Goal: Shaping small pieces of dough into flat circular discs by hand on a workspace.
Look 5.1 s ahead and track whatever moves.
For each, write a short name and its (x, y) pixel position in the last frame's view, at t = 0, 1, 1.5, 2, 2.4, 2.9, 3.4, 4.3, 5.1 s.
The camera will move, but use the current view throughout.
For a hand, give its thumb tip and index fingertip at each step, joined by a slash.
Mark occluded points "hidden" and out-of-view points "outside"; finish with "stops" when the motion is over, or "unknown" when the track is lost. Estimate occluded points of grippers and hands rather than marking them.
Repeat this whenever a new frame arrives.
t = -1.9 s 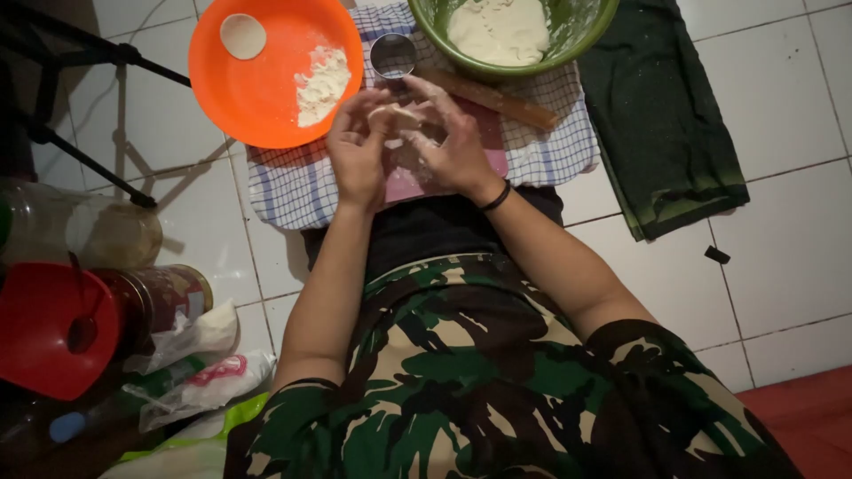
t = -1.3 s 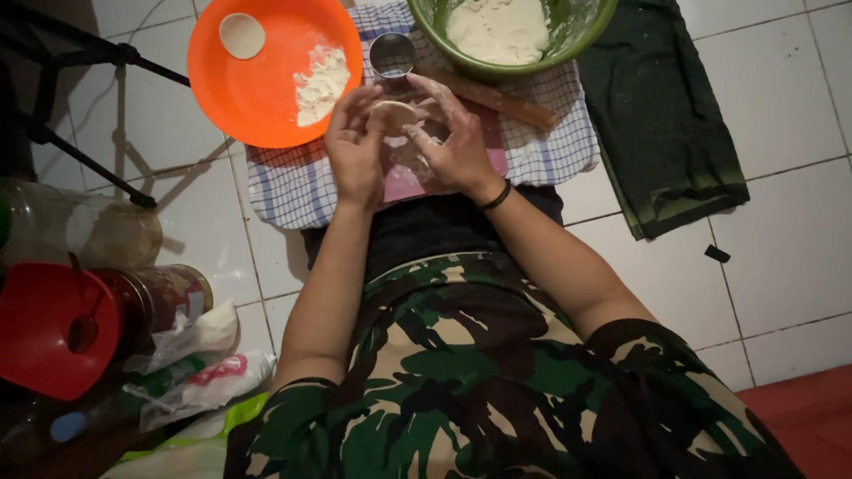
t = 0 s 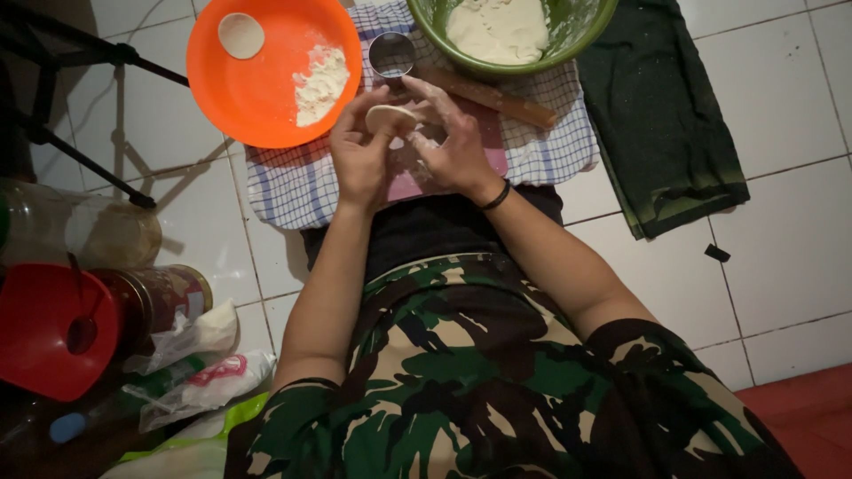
left hand: (396, 121)/(381, 92) (395, 119)/(381, 93) (391, 115)/(380, 91) (396, 119)/(383, 93) (398, 121)/(386, 97) (403, 121)/(389, 95) (398, 115)/(386, 91) (400, 115)/(384, 87) (380, 104)/(373, 91)
right hand: (404, 139)/(405, 78) (406, 138)/(410, 75) (407, 130)/(416, 71) (407, 133)/(413, 72) (407, 141)/(406, 75) (410, 145)/(406, 73) (406, 140)/(409, 73) (408, 120)/(427, 64) (423, 104)/(416, 112)

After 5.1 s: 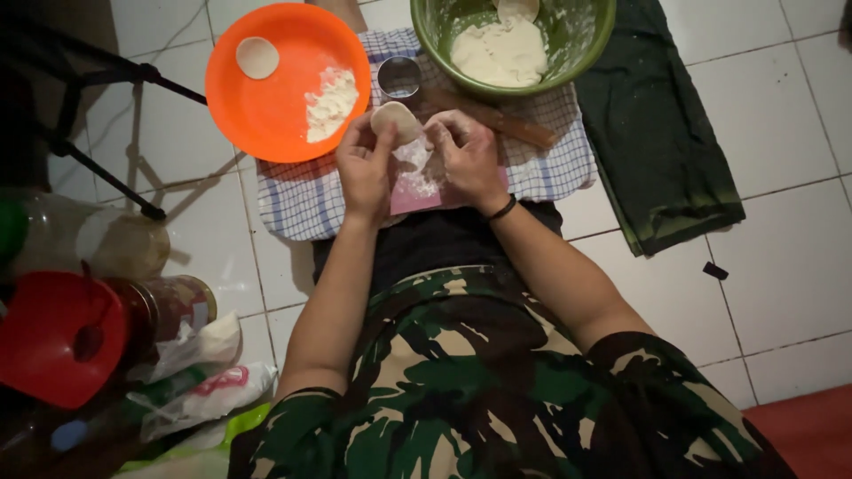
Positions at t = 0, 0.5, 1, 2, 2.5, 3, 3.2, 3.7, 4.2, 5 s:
small flat dough disc: (395, 122) (401, 124) (398, 125) (401, 118) (406, 124) (408, 124) (406, 123) (409, 125) (423, 131) (420, 135)
left hand: (388, 122)/(381, 110) (395, 125)/(389, 114) (391, 124)/(386, 113) (399, 118)/(392, 106) (403, 127)/(399, 112) (404, 127)/(400, 112) (403, 126)/(399, 111) (404, 129)/(397, 119) (422, 133)/(409, 116) (416, 130)/(405, 116)
right hand: (429, 123)/(422, 130) (428, 125)/(423, 136) (430, 121)/(433, 153) unknown

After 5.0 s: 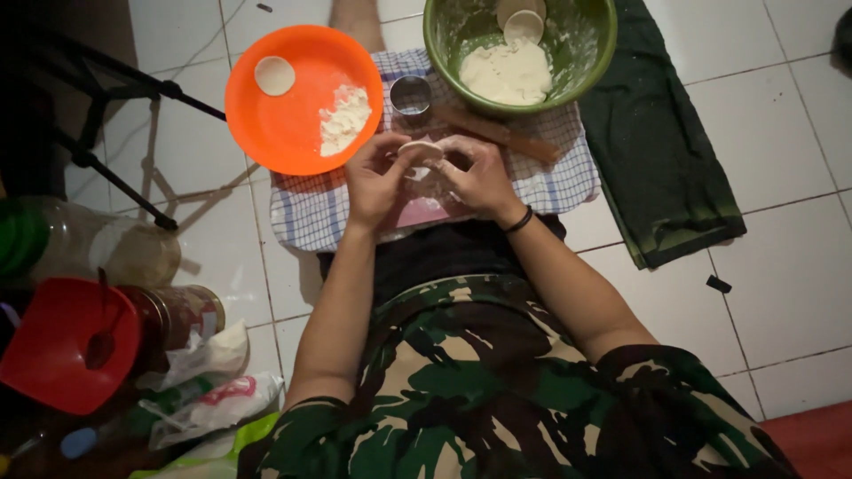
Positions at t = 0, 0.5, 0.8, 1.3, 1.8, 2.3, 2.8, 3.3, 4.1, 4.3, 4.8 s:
left hand: (417, 147)/(406, 134) (421, 151)/(414, 140) (418, 148)/(411, 137) (428, 156)/(417, 139) (427, 157)/(418, 139) (430, 162)/(420, 138) (421, 151)/(409, 132) (425, 159)/(413, 134) (423, 160)/(423, 132) (417, 152)/(418, 133) (423, 158)/(424, 123)
right hand: (430, 164)/(431, 151) (431, 172)/(427, 161) (430, 170)/(431, 159) (428, 172)/(426, 163) (427, 174)/(424, 164) (429, 176)/(424, 164) (422, 168)/(426, 153) (426, 172)/(427, 155) (418, 174)/(430, 170) (424, 166)/(432, 160) (426, 174)/(434, 174)

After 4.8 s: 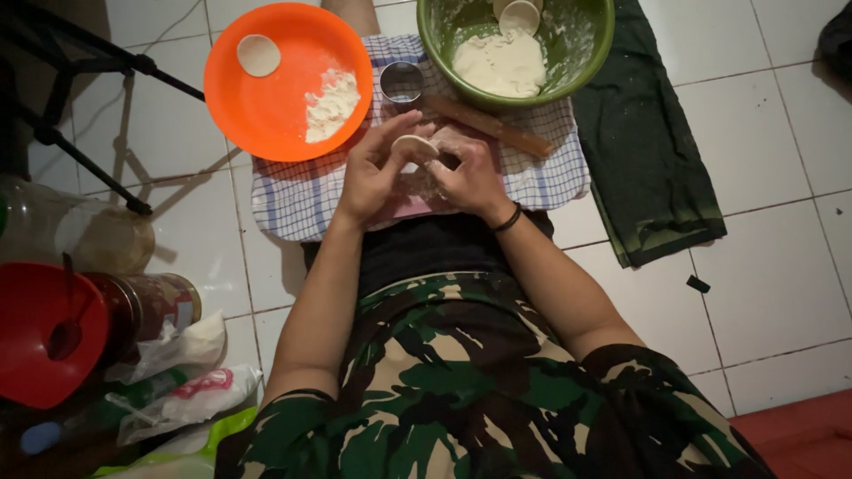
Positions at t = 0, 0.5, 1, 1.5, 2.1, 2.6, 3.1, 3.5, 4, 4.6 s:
left hand: (416, 146)/(418, 109) (406, 138)/(409, 108) (412, 142)/(413, 110) (421, 151)/(412, 116) (402, 134)/(391, 113) (409, 142)/(398, 120) (408, 139)/(402, 125) (416, 142)/(420, 130) (395, 130)/(408, 106) (407, 143)/(403, 97)
right hand: (419, 163)/(427, 163) (420, 154)/(426, 151) (414, 161)/(423, 157) (415, 164)/(418, 156) (413, 156)/(417, 149) (414, 159)/(415, 150) (413, 155)/(417, 147) (416, 157)/(421, 149) (423, 150)/(423, 140) (427, 167)/(421, 152)

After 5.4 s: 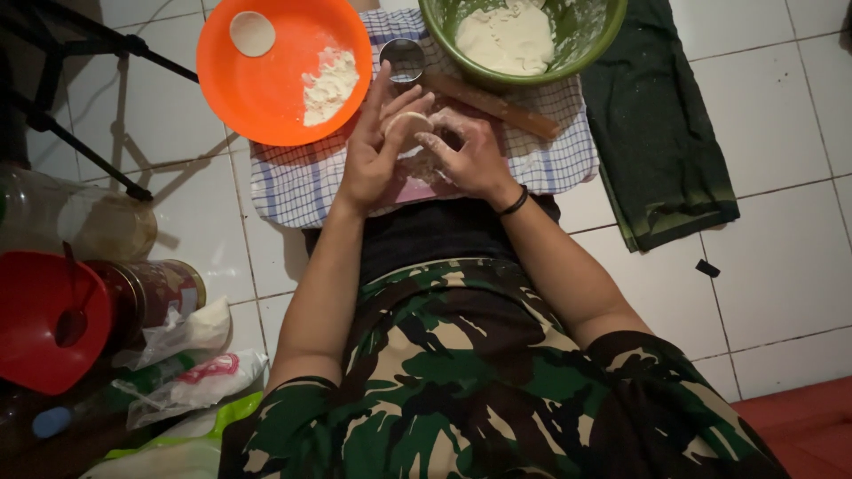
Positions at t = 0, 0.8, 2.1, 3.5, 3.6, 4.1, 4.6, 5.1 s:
left hand: (410, 126)/(385, 68) (406, 125)/(393, 74) (405, 125)/(398, 78) (408, 127)/(395, 76) (406, 127)/(401, 79) (413, 131)/(404, 82) (406, 126)/(394, 78) (399, 122)/(390, 77)

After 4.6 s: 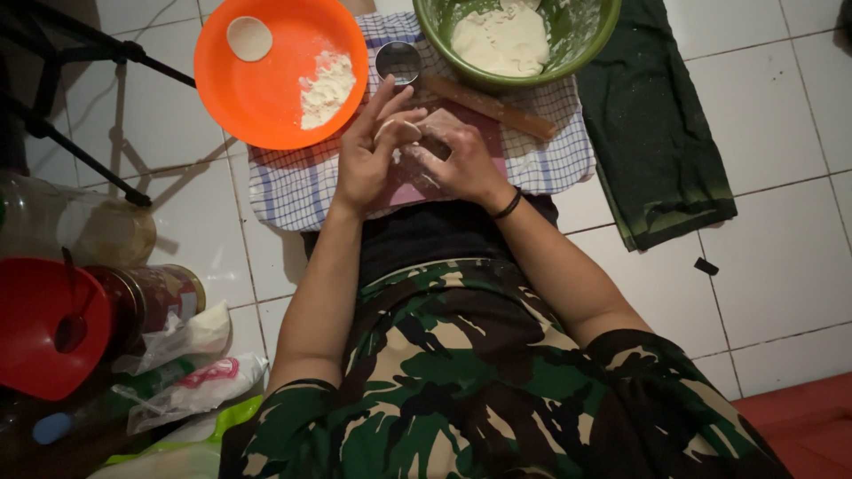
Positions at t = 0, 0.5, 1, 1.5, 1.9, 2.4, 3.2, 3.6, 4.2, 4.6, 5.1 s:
left hand: (403, 128)/(391, 82) (396, 125)/(386, 80) (402, 128)/(389, 81) (401, 131)/(385, 83) (408, 133)/(403, 92) (410, 136)/(405, 97) (413, 130)/(398, 96) (406, 124)/(398, 107) (407, 125)/(411, 113) (410, 130)/(399, 84) (405, 129)/(403, 92)
right hand: (419, 154)/(412, 138) (417, 149)/(417, 132) (417, 151)/(414, 133) (418, 152)/(415, 134) (420, 153)/(419, 134) (418, 154)/(413, 137) (414, 143)/(416, 133) (411, 143)/(417, 137) (410, 143)/(416, 138) (427, 134)/(422, 122) (424, 138)/(422, 126)

